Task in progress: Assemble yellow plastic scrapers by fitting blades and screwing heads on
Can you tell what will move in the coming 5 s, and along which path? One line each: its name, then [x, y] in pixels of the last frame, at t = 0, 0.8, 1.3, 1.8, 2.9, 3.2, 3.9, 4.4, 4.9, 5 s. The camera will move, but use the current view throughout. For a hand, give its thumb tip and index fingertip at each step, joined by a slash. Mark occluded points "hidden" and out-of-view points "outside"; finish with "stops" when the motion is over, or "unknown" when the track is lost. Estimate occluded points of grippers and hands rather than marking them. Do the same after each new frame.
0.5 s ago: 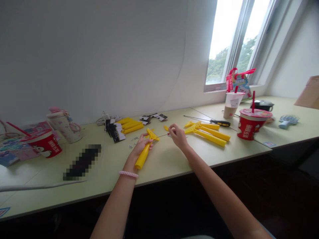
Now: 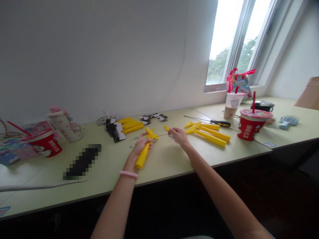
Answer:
yellow plastic scraper: [144, 151] hidden hidden [156, 152] [155, 152] [153, 149] [146, 149] [143, 151] stops
small screwdriver: [167, 134] [134, 132] [135, 130] [135, 127] [167, 129] [169, 126] [167, 125] [162, 127] stops
right hand: [170, 129]/[169, 133] [131, 135]/[131, 136] unknown

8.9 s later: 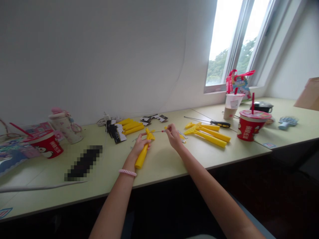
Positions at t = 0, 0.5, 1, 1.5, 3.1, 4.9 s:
yellow plastic scraper: [143, 153] [143, 153] [143, 154] [142, 154] [141, 146] [163, 149]
small screwdriver: [163, 131] [163, 132] [164, 134] [162, 134] [163, 138] [163, 138]
black and white packaging card: hidden hidden hidden hidden [162, 109] [153, 140]
left hand: [153, 141]/[149, 134] [153, 141]/[148, 134] [152, 142]/[148, 133] [152, 142]/[148, 133] [140, 134]/[142, 132] [150, 134]/[151, 135]
right hand: [167, 129]/[168, 130] [166, 129]/[166, 130] [166, 129]/[165, 130] [163, 133]/[164, 134] [173, 111]/[173, 111] [160, 136]/[163, 137]

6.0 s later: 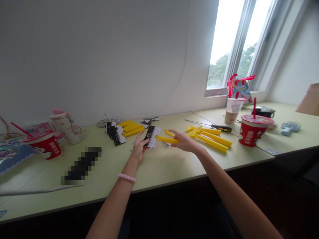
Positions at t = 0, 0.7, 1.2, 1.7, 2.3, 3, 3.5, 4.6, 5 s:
yellow plastic scraper: [165, 139] [132, 134] stops
black and white packaging card: [152, 137] [117, 136] stops
yellow scraper handle: [209, 142] [209, 142] [209, 142] [189, 142] [162, 141] [157, 157] [156, 158] stops
metal scraper blade: [177, 141] [177, 141] [177, 141] [177, 141] [177, 141] [177, 141] [179, 123] [171, 132] [171, 131]
left hand: [150, 139]/[145, 131] [120, 142]/[117, 139] [126, 144]/[127, 143] [125, 142]/[124, 138] [152, 128]/[156, 131] [156, 138]/[158, 140] stops
right hand: [171, 145]/[168, 130] [181, 140]/[176, 137] [192, 140]/[188, 139] unknown

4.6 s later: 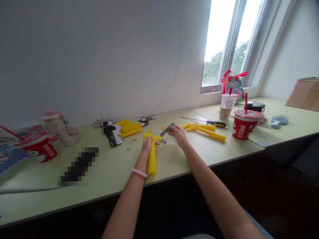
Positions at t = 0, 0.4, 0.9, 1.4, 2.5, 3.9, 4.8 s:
metal scraper blade: [167, 129] [167, 129] [165, 132] [157, 136] [156, 137] [147, 136] [155, 140]
left hand: [152, 136]/[154, 137] [152, 136]/[155, 138] [160, 136]/[162, 140] [161, 137]/[162, 139] [151, 134]/[153, 138] [148, 135]/[149, 137] [154, 140]/[154, 140]
right hand: [169, 126]/[171, 129] [169, 125]/[172, 128] [165, 130]/[163, 130] [161, 135]/[158, 137] [159, 138]/[158, 139] [165, 135]/[163, 136] [174, 133]/[174, 132]

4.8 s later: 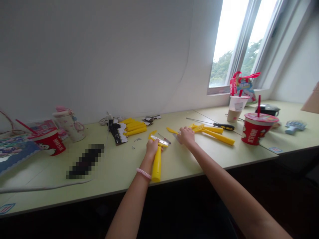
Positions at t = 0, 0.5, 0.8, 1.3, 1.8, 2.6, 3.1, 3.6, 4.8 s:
metal scraper blade: [159, 140] [160, 140] [160, 140] [158, 137] [154, 138] [153, 138] [153, 138] [154, 138] hidden
yellow scraper clamp plate: [180, 135] [178, 129] [165, 128] [163, 134] [159, 142] [158, 147] [158, 146] [157, 140] [156, 136]
right hand: [179, 134]/[179, 133] [177, 127]/[176, 122] [166, 128]/[166, 125] [165, 135]/[166, 134] [162, 138]/[159, 138] [159, 139]/[157, 135] [160, 147]/[156, 143] [163, 140]/[163, 140] [161, 136]/[163, 138]

